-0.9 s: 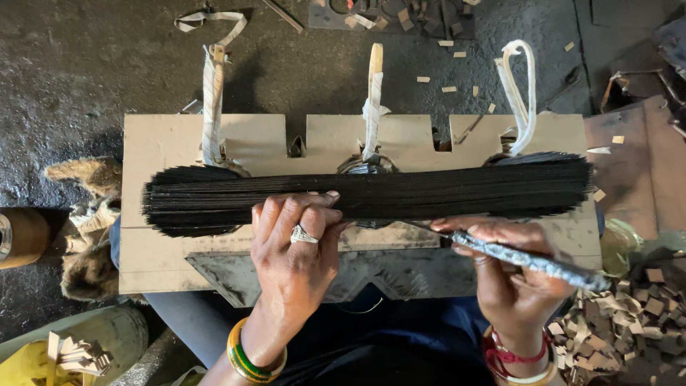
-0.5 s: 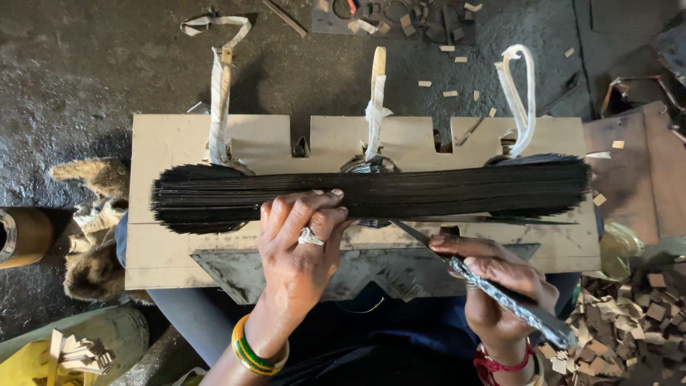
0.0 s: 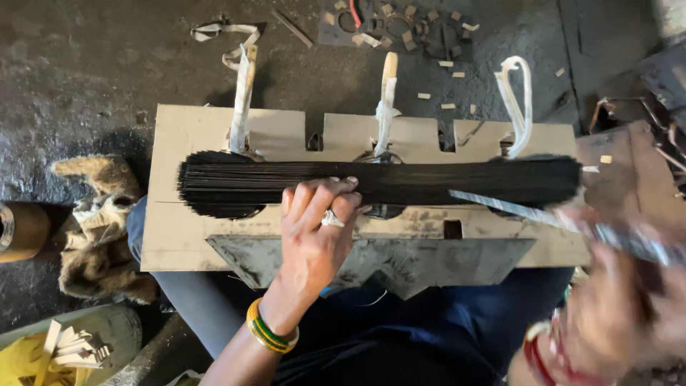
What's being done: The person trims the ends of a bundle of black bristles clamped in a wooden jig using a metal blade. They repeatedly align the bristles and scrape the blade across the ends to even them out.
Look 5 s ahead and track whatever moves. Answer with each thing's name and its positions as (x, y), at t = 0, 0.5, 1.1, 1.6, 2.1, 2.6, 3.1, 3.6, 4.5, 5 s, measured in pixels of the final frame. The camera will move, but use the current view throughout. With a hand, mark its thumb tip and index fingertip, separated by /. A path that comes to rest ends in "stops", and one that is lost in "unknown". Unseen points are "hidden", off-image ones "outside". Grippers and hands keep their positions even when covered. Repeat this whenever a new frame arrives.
metal knife with wrapped handle: (573, 223) (514, 161) stops
thin grey metal strip: hidden hidden hidden hidden hidden (367, 251) (379, 253) (422, 228) (396, 200) (415, 204)
left hand: (353, 206)/(357, 192) (227, 197)/(221, 196) (236, 198)/(238, 201) (234, 203)/(246, 202) (304, 245)/(291, 229) (360, 287)/(348, 229) (342, 277)/(359, 254) (367, 262)/(378, 235) (394, 202)/(409, 190) (375, 216)/(385, 198)
right hand: (562, 214)/(571, 211) (491, 191)/(513, 181) (469, 205)/(467, 208) (472, 204)/(471, 214) (433, 237)/(439, 219) (392, 283)/(401, 237) (426, 269)/(425, 249) (586, 204)/(585, 195) (603, 186)/(595, 177) (603, 202)/(592, 201)

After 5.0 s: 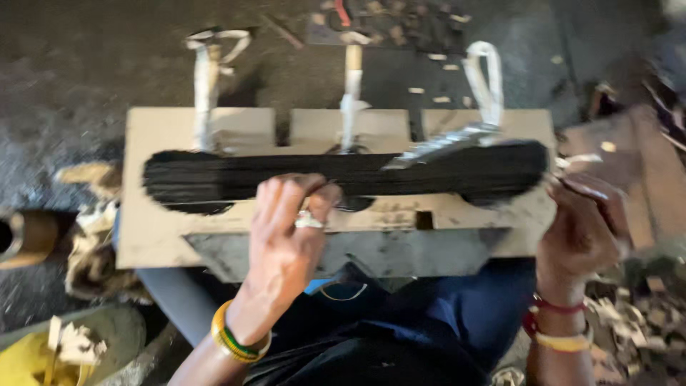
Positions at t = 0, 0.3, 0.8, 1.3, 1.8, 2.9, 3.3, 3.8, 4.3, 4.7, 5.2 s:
thin grey metal strip: (370, 196) (370, 202) (357, 200) (355, 194) (356, 199) hidden hidden hidden hidden hidden hidden
thin grey metal strip: hidden hidden hidden hidden hidden (340, 247) (340, 251) (333, 245) (321, 202) (320, 192) (365, 190)
left hand: (326, 210)/(330, 190) (329, 215)/(330, 196) (266, 205)/(268, 192) (247, 212)/(246, 197) (244, 208)/(244, 200) (332, 288)/(317, 227) (311, 290)/(323, 257) (143, 231)/(136, 231) (144, 197)/(136, 195) (154, 197)/(150, 200) (322, 198)/(323, 180)
right hand: (563, 185)/(551, 184) (559, 197)/(547, 197) (525, 198)/(519, 191) (499, 195)/(497, 199) (490, 198)/(488, 203) (361, 272)/(374, 226) (367, 268)/(388, 247) (382, 245)/(384, 238) (356, 209)/(363, 202) (387, 191)/(388, 186) (400, 187)/(398, 195)

